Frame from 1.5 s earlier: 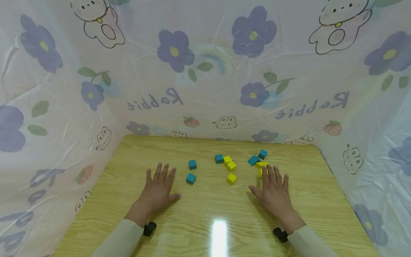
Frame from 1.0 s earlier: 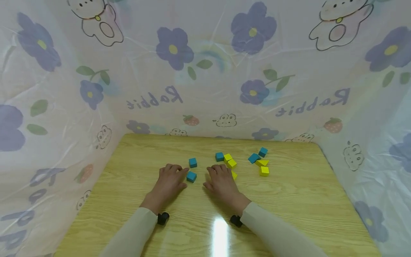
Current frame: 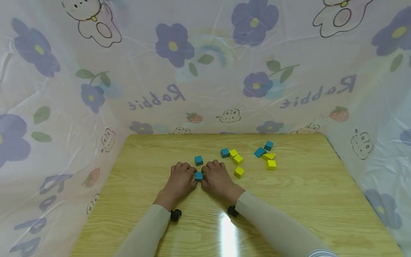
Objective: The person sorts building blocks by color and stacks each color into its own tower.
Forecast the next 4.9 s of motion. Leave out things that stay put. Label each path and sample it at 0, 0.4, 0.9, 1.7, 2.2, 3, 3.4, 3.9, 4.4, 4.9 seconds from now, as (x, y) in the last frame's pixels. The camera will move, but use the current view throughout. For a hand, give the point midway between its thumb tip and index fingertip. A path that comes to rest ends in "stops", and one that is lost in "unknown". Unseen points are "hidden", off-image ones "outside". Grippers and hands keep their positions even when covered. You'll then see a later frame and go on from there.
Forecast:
blue cube: (198, 161) (198, 161) (198, 161) (198, 160) (205, 159) (216, 168) (209, 172) stops
right hand: (205, 177) (205, 177) (205, 174) (202, 158) (211, 159) (221, 168) (214, 173) stops

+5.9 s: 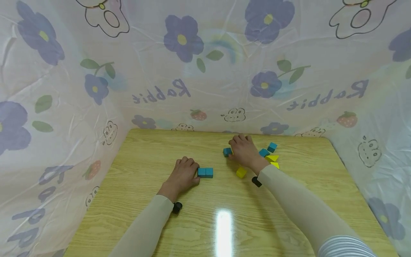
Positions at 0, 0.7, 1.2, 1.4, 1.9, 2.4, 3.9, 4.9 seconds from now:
blue cube: (227, 152) (224, 148) (221, 150) (220, 152) (206, 162) (202, 167) stops
right hand: (232, 150) (230, 149) (229, 152) (227, 154) (211, 164) (207, 169) (207, 171) (229, 154)

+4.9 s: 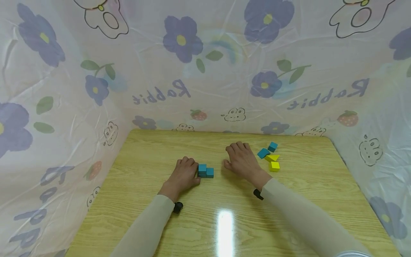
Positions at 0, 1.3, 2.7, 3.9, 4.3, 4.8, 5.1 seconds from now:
blue cube: (272, 147) (273, 147) (275, 143) (251, 144) (241, 149) (225, 157) (217, 163)
right hand: (230, 154) (283, 149) (283, 147) (259, 147) (249, 150) (232, 158) (224, 164)

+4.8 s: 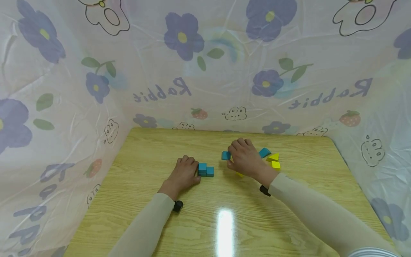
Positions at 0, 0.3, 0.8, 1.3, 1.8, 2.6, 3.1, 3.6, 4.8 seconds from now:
blue cube: (225, 156) (218, 162) (211, 167) stops
right hand: (233, 157) (225, 163) (219, 168) (217, 168) (217, 169) (220, 161) (244, 152) (271, 144) (268, 150)

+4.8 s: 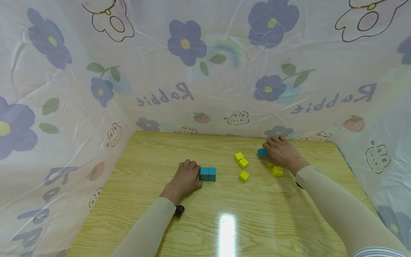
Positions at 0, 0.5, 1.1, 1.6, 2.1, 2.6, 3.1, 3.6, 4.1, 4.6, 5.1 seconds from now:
blue triangular block: (262, 153) (258, 151) (245, 153) (235, 155) (224, 158) (210, 165) (205, 168) stops
right hand: (271, 154) (267, 154) (254, 154) (245, 156) (233, 159) (220, 165) (213, 168) stops

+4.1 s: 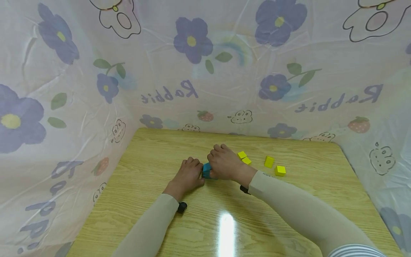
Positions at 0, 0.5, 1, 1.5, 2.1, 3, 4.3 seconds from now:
yellow cube: (246, 175) (246, 175) (246, 175) (246, 175) (246, 175) (246, 175) (243, 185)
left hand: (203, 178) (204, 178) (204, 177) (202, 174) (199, 175) (236, 189) (242, 186)
right hand: (215, 168) (215, 168) (215, 169) (221, 164) (238, 165) (265, 175) (250, 186)

